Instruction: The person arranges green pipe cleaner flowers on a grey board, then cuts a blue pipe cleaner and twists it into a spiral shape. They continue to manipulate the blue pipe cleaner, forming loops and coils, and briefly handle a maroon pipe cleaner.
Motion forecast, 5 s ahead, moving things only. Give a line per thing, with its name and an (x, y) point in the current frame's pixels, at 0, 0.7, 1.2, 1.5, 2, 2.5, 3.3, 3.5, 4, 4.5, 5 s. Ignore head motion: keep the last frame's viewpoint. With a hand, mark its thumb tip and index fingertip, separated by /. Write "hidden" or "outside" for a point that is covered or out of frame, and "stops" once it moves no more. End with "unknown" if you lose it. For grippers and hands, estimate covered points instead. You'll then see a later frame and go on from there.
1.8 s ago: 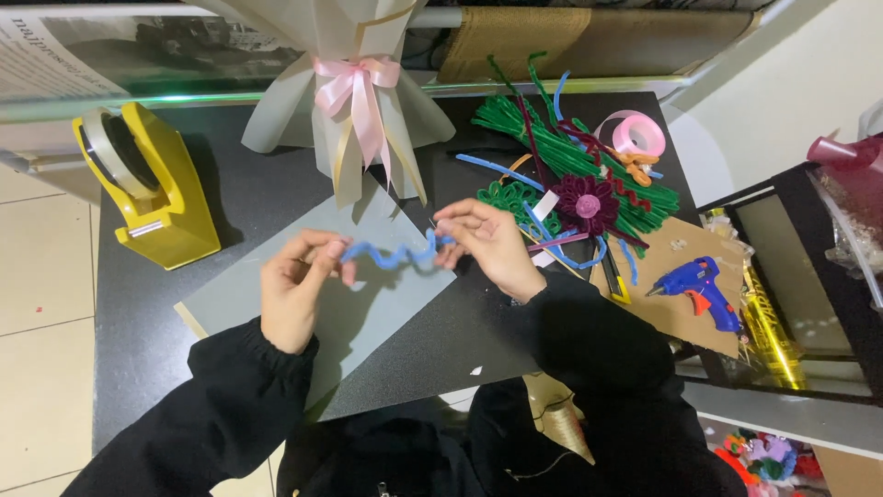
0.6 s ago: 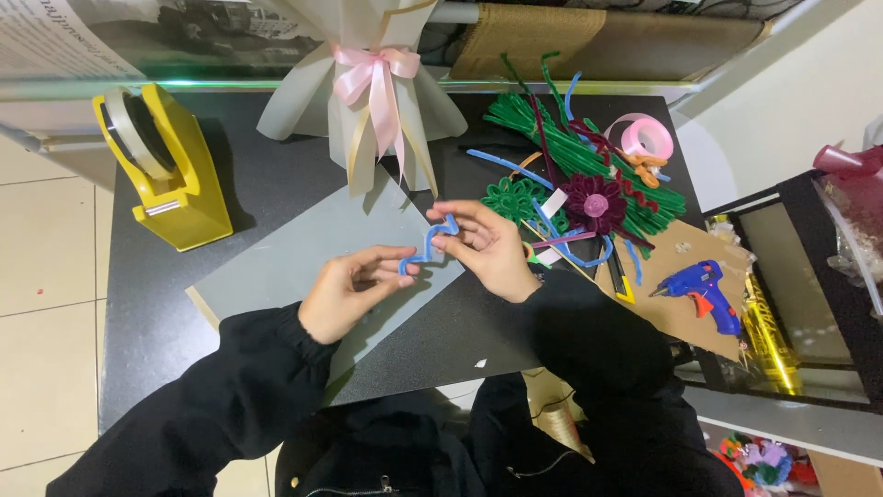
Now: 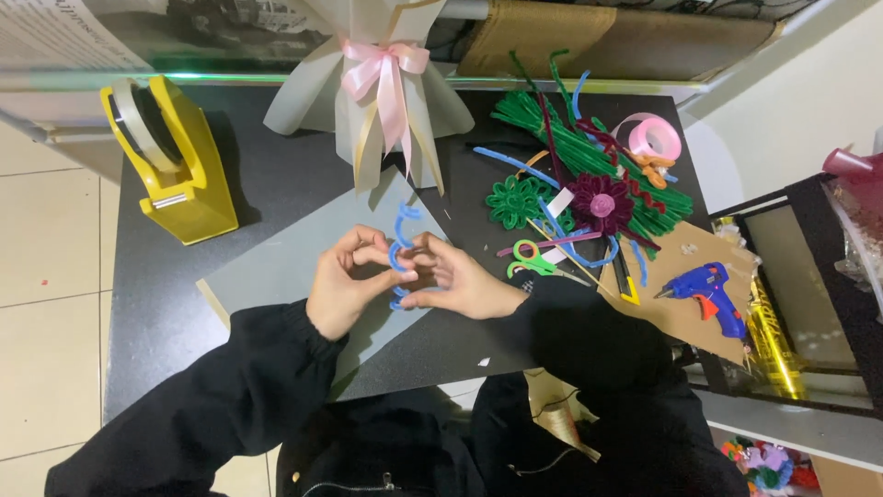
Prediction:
blue pipe cleaner: (396, 257) (424, 234) (386, 272) (401, 280) (402, 268) (387, 297) (400, 331) (385, 345) (413, 335) (392, 318) (439, 268)
maroon pipe cleaner: (550, 137) (550, 137) (550, 137) (550, 137) (550, 141) (631, 141) (497, 268) stops
maroon pipe cleaner flower: (602, 204) (602, 204) (602, 204) (602, 204) (602, 204) (539, 185) (527, 181) stops
left hand: (420, 273)/(393, 255) (396, 261)/(399, 232) (386, 252)/(399, 240) (391, 258)/(419, 260) (389, 248)/(412, 241) (385, 260)/(411, 237) (411, 292)/(435, 306) (422, 310)/(413, 344) (426, 309)/(423, 262) (418, 294)/(423, 289) (413, 295)/(423, 293)
right hand: (404, 303)/(402, 253) (459, 217)/(451, 203) (450, 229)/(435, 241) (443, 238)/(431, 251) (539, 180)/(540, 175) (603, 181)/(607, 164) (434, 276)/(419, 248) (422, 294)/(407, 285) (427, 288)/(417, 289) (436, 269)/(430, 240) (502, 203)/(494, 202)

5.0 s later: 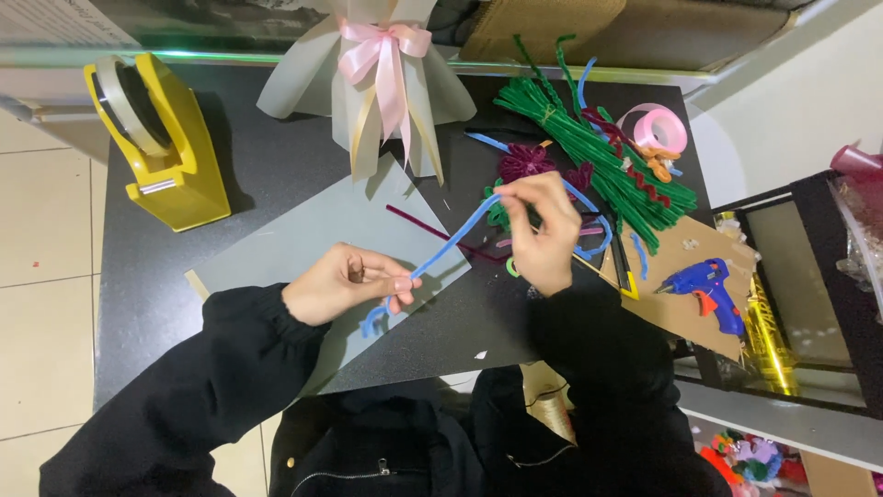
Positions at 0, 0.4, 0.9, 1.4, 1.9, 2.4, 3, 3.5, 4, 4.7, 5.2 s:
blue pipe cleaner: (435, 258) (473, 228) (492, 182) (430, 182) (346, 203) (419, 190) (379, 198) (395, 200) (445, 191) (432, 162) (429, 166)
left hand: (407, 285)/(418, 283) (409, 286)/(419, 287) (369, 219)/(381, 255) (268, 184)/(247, 237) (174, 187)/(157, 265) (271, 173)/(279, 198) (247, 164)/(247, 181) (216, 159)/(221, 215) (328, 204)/(336, 213) (293, 175)/(299, 174) (285, 180)/(292, 177)
right hand: (502, 192)/(493, 191) (576, 154)/(571, 151) (609, 143)/(603, 139) (594, 178)/(583, 174) (509, 197)/(507, 198) (578, 209)/(566, 215) (509, 221)/(514, 231) (564, 219)/(563, 225) (569, 155)/(556, 170) (577, 154)/(573, 168) (576, 154)/(577, 166)

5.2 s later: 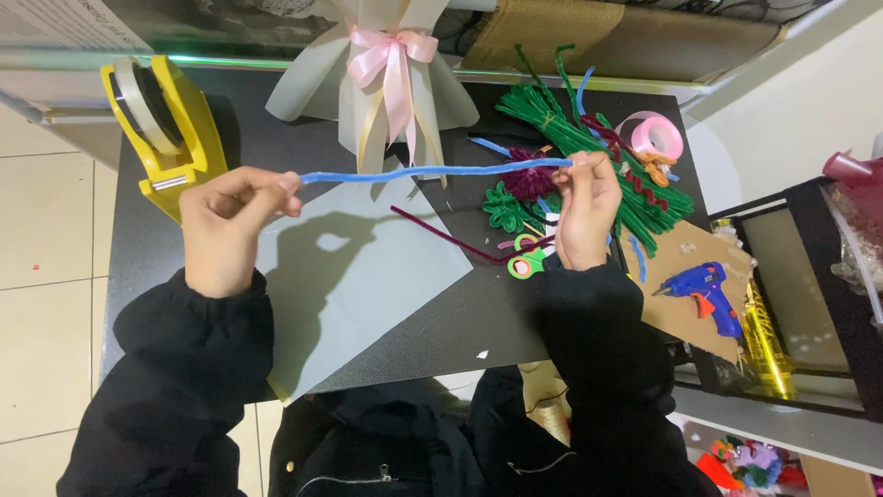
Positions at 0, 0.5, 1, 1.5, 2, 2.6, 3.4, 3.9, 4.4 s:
blue pipe cleaner: (433, 170) (443, 239) (516, 253) (517, 252) (516, 244) (516, 243) (512, 252) (518, 254) (435, 241)
left hand: (294, 181)/(301, 178) (395, 246)/(400, 244) (411, 273)/(414, 270) (405, 269)/(405, 268) (385, 248)/(383, 248) (395, 255)/(404, 255) (397, 266)/(392, 269) (389, 253)/(380, 256) (363, 231)/(365, 234)
right hand: (574, 159)/(575, 171) (429, 268)/(438, 248) (426, 272)/(412, 264) (420, 263)/(415, 266) (425, 252)/(418, 256) (427, 256)/(420, 258) (420, 263)/(416, 267) (428, 245)/(419, 248) (445, 239)/(435, 235)

